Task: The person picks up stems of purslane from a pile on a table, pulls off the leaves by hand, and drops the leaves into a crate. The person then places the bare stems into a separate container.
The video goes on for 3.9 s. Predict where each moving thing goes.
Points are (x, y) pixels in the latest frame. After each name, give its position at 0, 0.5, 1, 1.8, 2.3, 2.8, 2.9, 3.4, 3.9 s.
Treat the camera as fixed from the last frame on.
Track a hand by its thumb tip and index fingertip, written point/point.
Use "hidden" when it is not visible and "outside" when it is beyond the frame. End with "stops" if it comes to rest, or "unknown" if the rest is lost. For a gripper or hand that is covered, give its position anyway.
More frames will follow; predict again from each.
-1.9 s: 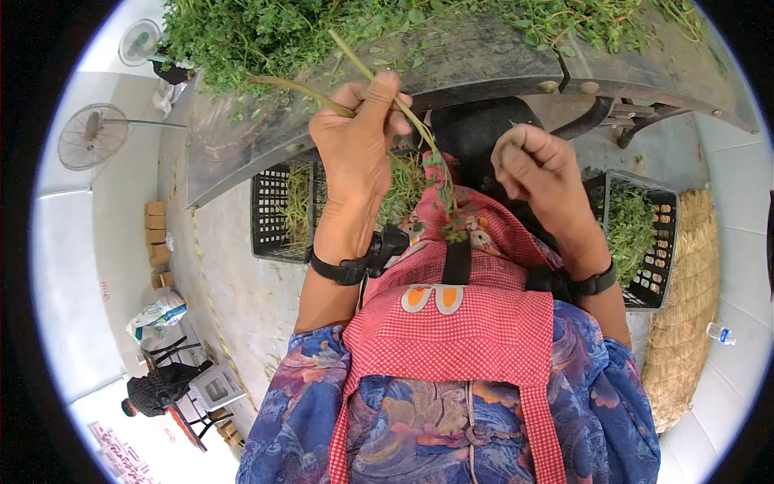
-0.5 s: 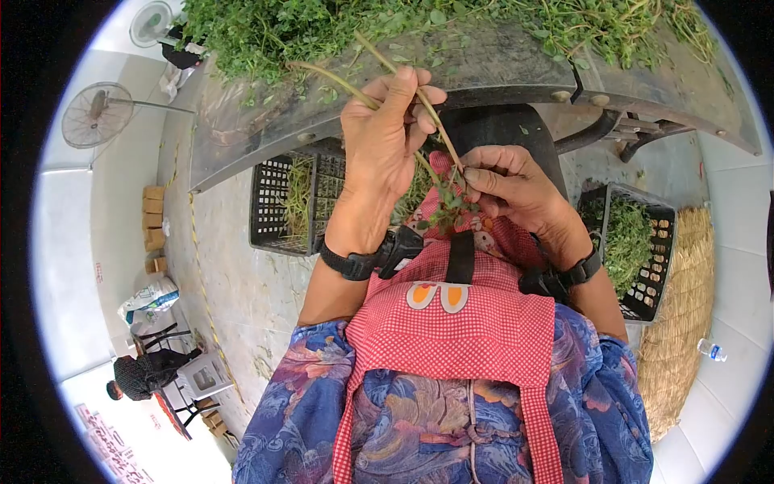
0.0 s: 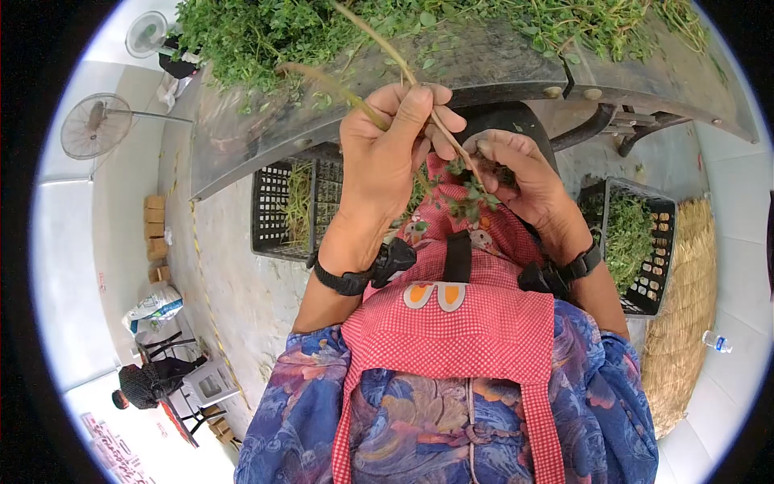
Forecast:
bunch of purslane stems: (397, 123) (412, 125) (413, 126) (492, 144) (402, 108) (359, 64) (361, 68) (383, 75) (387, 82)
leafy purslane stem: hidden hidden hidden hidden hidden (452, 8) (433, 36) (419, 56) (427, 73)
left hand: (422, 90)/(445, 100) (436, 99)/(458, 103) (435, 96)/(459, 94) (513, 134)/(520, 167) (428, 79)/(434, 118) (380, 15)/(412, 25) (375, 22)/(402, 25) (421, 39)/(435, 49) (426, 49)/(443, 61)
right hand: (484, 147)/(466, 145) (475, 161)/(460, 173) (486, 149)/(467, 167) (588, 119)/(568, 107) outside (460, 21)/(470, 39) (443, 53)/(447, 70) outside outside

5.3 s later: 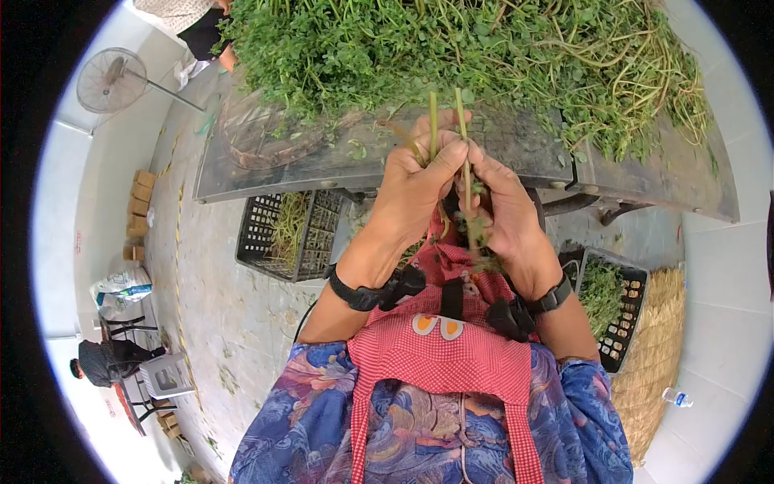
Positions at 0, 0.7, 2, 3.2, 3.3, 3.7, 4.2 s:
bunch of purslane stems: (435, 163) (439, 163) (443, 180) (406, 167) (410, 170) (418, 176) (407, 169)
leafy purslane stem: (467, 175) (466, 177) (466, 175) (447, 161) (456, 166) (457, 182) (451, 171)
left hand: (461, 140)/(466, 121) (471, 152)/(478, 141) (474, 181)/(479, 185) (442, 144)/(444, 153) (455, 152)/(451, 163) (456, 155)/(458, 170) (443, 147)/(450, 159)
right hand: (482, 148)/(462, 162) (478, 167)/(460, 171) (481, 200)/(479, 215) (484, 193)/(485, 185) (471, 200)/(484, 189) (475, 214)/(474, 211) (474, 206)/(458, 210)

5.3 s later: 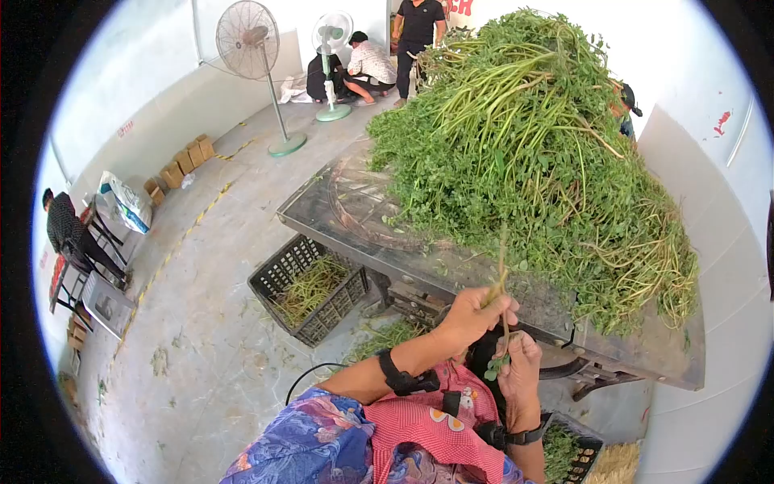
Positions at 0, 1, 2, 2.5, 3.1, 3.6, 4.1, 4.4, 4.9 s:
bunch of purslane stems: (493, 298) (471, 296) (509, 337) (525, 357) (488, 303) (473, 291) (476, 297) stops
leafy purslane stem: (504, 315) (491, 296) (519, 339) hidden hidden hidden hidden hidden hidden
small purslane sprig: hidden hidden hidden hidden hidden hidden (579, 298) (583, 317) (567, 303)
left hand: (508, 297)/(514, 306) (493, 277)/(501, 282) (518, 303)/(519, 329) (545, 353)/(546, 357) (495, 284)/(501, 298) (481, 272)/(474, 293) (488, 276)/(472, 305) (491, 281)/(476, 311) (491, 281)/(477, 312)
right hand: (516, 335)/(504, 342) (517, 335)/(497, 338) (563, 366)/(554, 375) (616, 383)/(616, 378) (566, 279)/(572, 273) (556, 264)/(552, 280) (592, 290)/(579, 303) (586, 306)/(581, 313) (568, 301)/(574, 292)

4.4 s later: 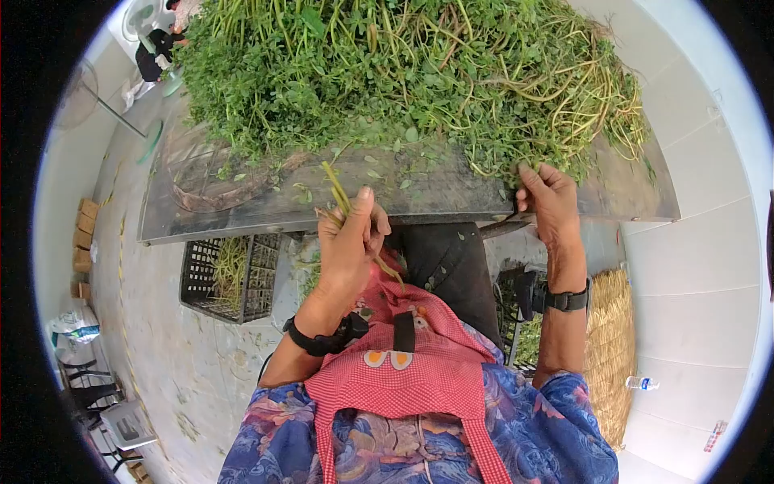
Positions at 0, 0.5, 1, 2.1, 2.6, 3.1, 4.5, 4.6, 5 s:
bunch of purslane stems: (358, 227) (358, 229) (366, 182) (376, 213) (377, 214) (362, 214) (417, 188) (410, 181) (418, 176)
small purslane sprig: (522, 181) (493, 169) (614, 209) hidden hidden hidden hidden hidden hidden
left hand: (362, 190)/(361, 241) (362, 191)/(363, 242) (366, 127)/(393, 155) (388, 161)/(404, 178) (393, 163)/(409, 165) (372, 166)/(392, 178) (459, 154)/(459, 157) (450, 152)/(449, 152) (461, 149)/(461, 153)
right hand: (522, 165)/(517, 176) (493, 166)/(498, 151) (645, 206)/(633, 201) (468, 191)/(459, 178) (454, 180)/(443, 170) (466, 116)/(475, 115) (455, 212)/(451, 206) (469, 193)/(466, 188) (484, 125)/(473, 138)

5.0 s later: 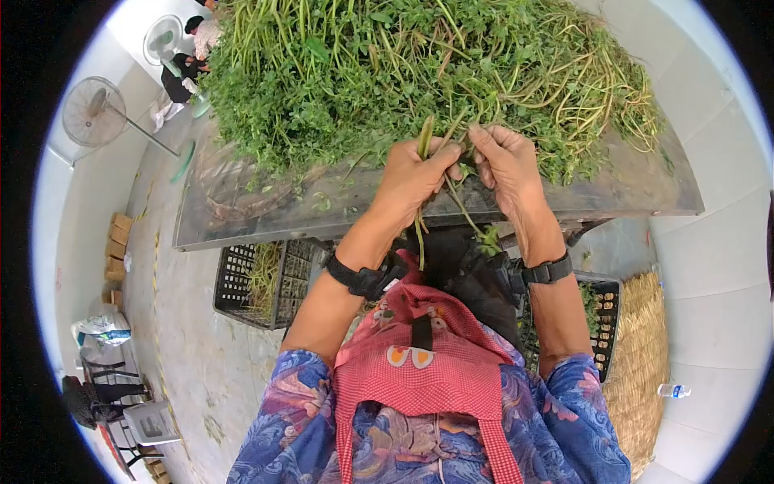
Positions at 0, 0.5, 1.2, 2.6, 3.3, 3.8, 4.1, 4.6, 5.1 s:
bunch of purslane stems: (421, 179) (364, 173) (359, 231) (374, 267) (402, 303) (421, 292) (429, 301) (445, 334) (423, 326)
long curved purslane stem: (452, 188) (418, 183) (399, 243) (355, 293) (402, 342) (414, 333) (418, 347) (427, 374) (406, 374)
left hand: (458, 151)/(460, 155) (381, 129)/(393, 129) (370, 190)/(390, 193) (396, 241)/(404, 251) (429, 291)/(440, 290) (447, 273)/(462, 280) (460, 288)/(469, 290) (482, 327)/(480, 332) (455, 305)/(475, 310)
right hand: (477, 126)/(470, 141) (540, 90)/(536, 95) (448, 207)/(442, 202) (467, 209)/(474, 192) (461, 306)/(456, 305) (462, 302)/(456, 289) (490, 276)/(475, 270) (486, 278)/(479, 278) (486, 306)/(460, 296)

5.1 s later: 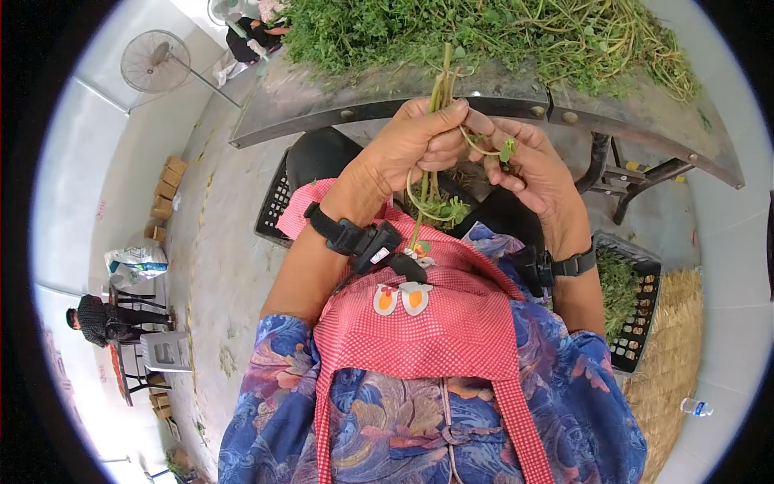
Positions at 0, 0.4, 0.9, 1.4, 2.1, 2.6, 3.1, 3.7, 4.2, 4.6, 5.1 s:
bunch of purslane stems: (435, 131) (428, 124) (423, 73) (383, 26) (363, 41) (366, 58) (381, 63) (390, 44) (375, 32) (370, 34) (384, 40)
long curved purslane stem: (414, 191) (416, 181) (412, 130) (395, 62) hidden hidden hidden hidden hidden hidden hidden
left hand: (463, 102)/(488, 128) (463, 99)/(480, 117) (454, 49)/(469, 69) outside/(411, 13) (353, 13)/(376, 18) (341, 16)/(366, 14) (356, 20)/(369, 22) (383, 13)/(398, 25) (379, 5)/(401, 9) (370, 8)/(387, 3) (386, 8)/(410, 9)
right hand: (499, 129)/(477, 130) (474, 135)/(471, 131) (490, 75)/(480, 95) (469, 25)/(463, 31) (393, 75)/(398, 77) (405, 54)/(412, 61) (518, 50)/(504, 56) (634, 178)/(635, 177) (477, 35)/(479, 28) (513, 37)/(512, 36) (511, 36)/(514, 28)

